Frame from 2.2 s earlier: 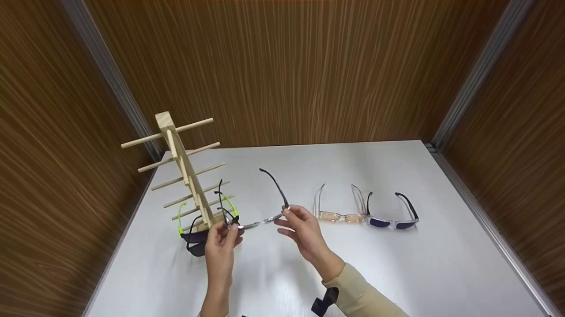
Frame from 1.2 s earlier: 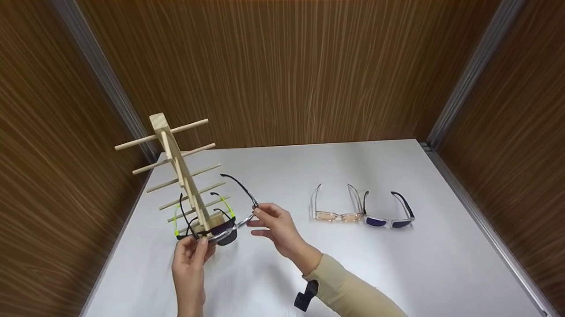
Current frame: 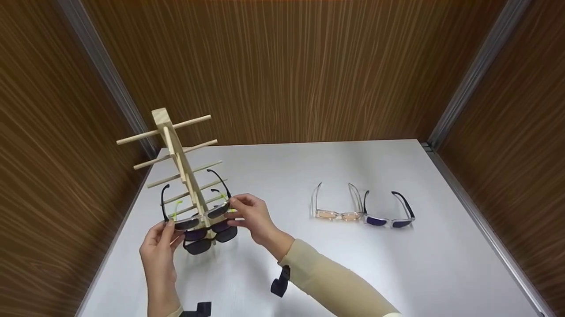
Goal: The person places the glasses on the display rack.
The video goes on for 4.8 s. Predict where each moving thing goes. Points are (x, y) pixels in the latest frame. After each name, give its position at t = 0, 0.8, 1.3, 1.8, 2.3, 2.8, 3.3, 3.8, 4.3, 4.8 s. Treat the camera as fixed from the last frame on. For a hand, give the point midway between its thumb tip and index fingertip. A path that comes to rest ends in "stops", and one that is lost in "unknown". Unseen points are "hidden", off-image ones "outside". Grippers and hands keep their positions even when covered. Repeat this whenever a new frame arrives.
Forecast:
left hand: (178, 218) (174, 219) (171, 228) (188, 238) (206, 248) (226, 250) (246, 249) (263, 247) (278, 241) (290, 231)
right hand: (235, 199) (237, 202) (247, 204) (257, 214) (269, 220) (282, 228) (298, 231) (312, 232) (328, 231) (348, 226)

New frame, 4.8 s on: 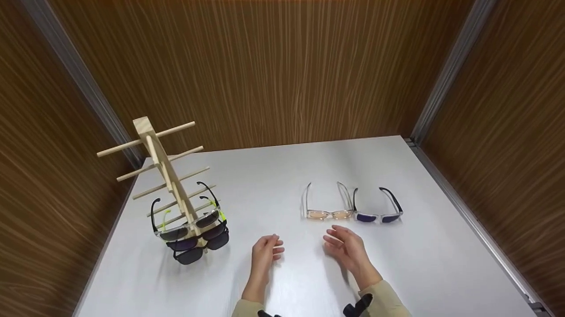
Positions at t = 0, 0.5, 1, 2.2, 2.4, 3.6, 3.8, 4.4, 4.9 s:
left hand: (282, 234) (294, 215) (300, 207) (312, 206) (313, 206) (312, 206) (309, 206) stops
right hand: (339, 225) (354, 214) (360, 210) (357, 213) (357, 213) (355, 213) (353, 212) (350, 210) (353, 206)

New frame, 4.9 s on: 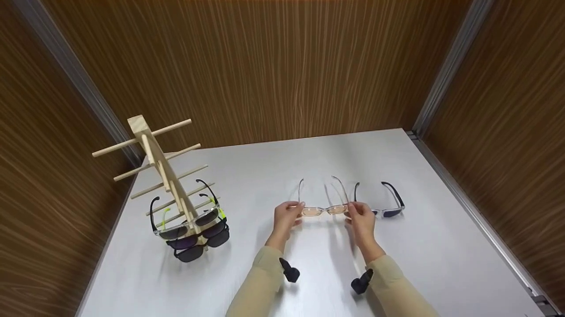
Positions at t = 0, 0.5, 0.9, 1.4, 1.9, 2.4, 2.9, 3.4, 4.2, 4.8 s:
thin-framed glasses with peach lenses: (324, 210) (321, 210) (319, 214) (316, 220) (308, 223) (299, 223) (290, 220) (277, 219) (256, 220) (233, 221)
left hand: (306, 201) (302, 201) (299, 204) (295, 207) (285, 212) (276, 213) (266, 213) (250, 215) (225, 221) (200, 223)
right hand: (354, 201) (351, 201) (351, 205) (347, 208) (339, 210) (330, 207) (322, 203) (310, 198) (287, 195) (266, 192)

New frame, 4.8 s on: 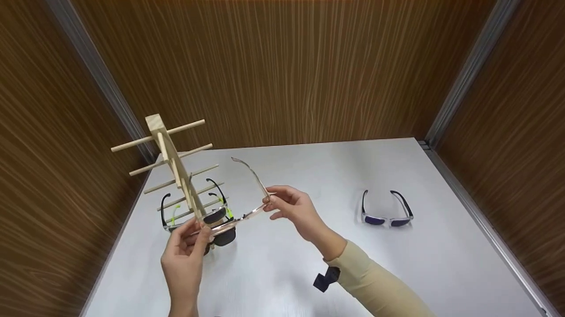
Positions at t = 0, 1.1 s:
thin-framed glasses with peach lenses: (239, 220) (204, 210)
left hand: (208, 220) (177, 210)
right hand: (273, 193) (244, 182)

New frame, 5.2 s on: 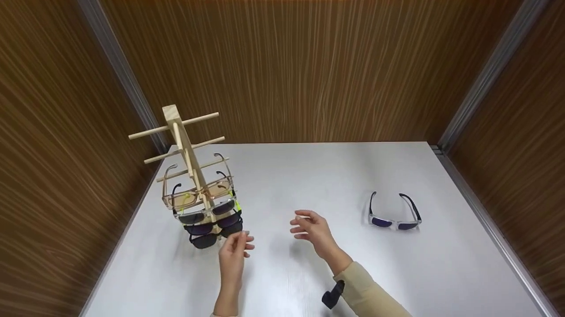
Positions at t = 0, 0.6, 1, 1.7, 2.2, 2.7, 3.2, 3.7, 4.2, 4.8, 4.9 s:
left hand: (251, 230) (281, 238) (294, 241) (313, 239) (328, 237) (340, 229) (349, 223) (357, 216) (369, 212) (373, 209) (374, 210)
right hand: (300, 213) (323, 223) (334, 226) (367, 233) (387, 233) (405, 232) (417, 227) (426, 226) (427, 222) stops

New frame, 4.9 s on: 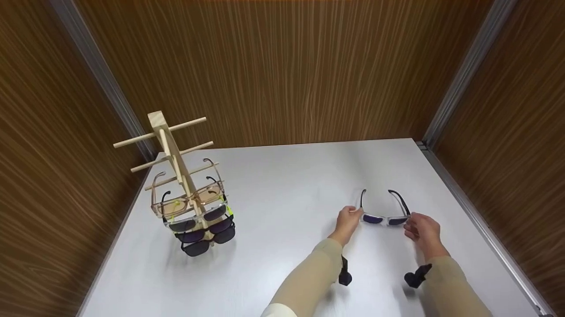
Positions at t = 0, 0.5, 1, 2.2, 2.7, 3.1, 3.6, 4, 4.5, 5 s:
clear-framed sunglasses with blue lenses: (385, 220) (385, 220) (385, 221) (372, 223) (365, 224) (357, 225) (350, 227) (343, 226) (334, 225) (327, 225)
left hand: (364, 207) (369, 207) (368, 208) (356, 209) (348, 210) (341, 211) (333, 212) (325, 212) (315, 213) (306, 215)
right hand: (416, 213) (413, 211) (411, 212) (399, 215) (394, 215) (387, 217) (381, 219) (375, 218) (366, 215) (358, 213)

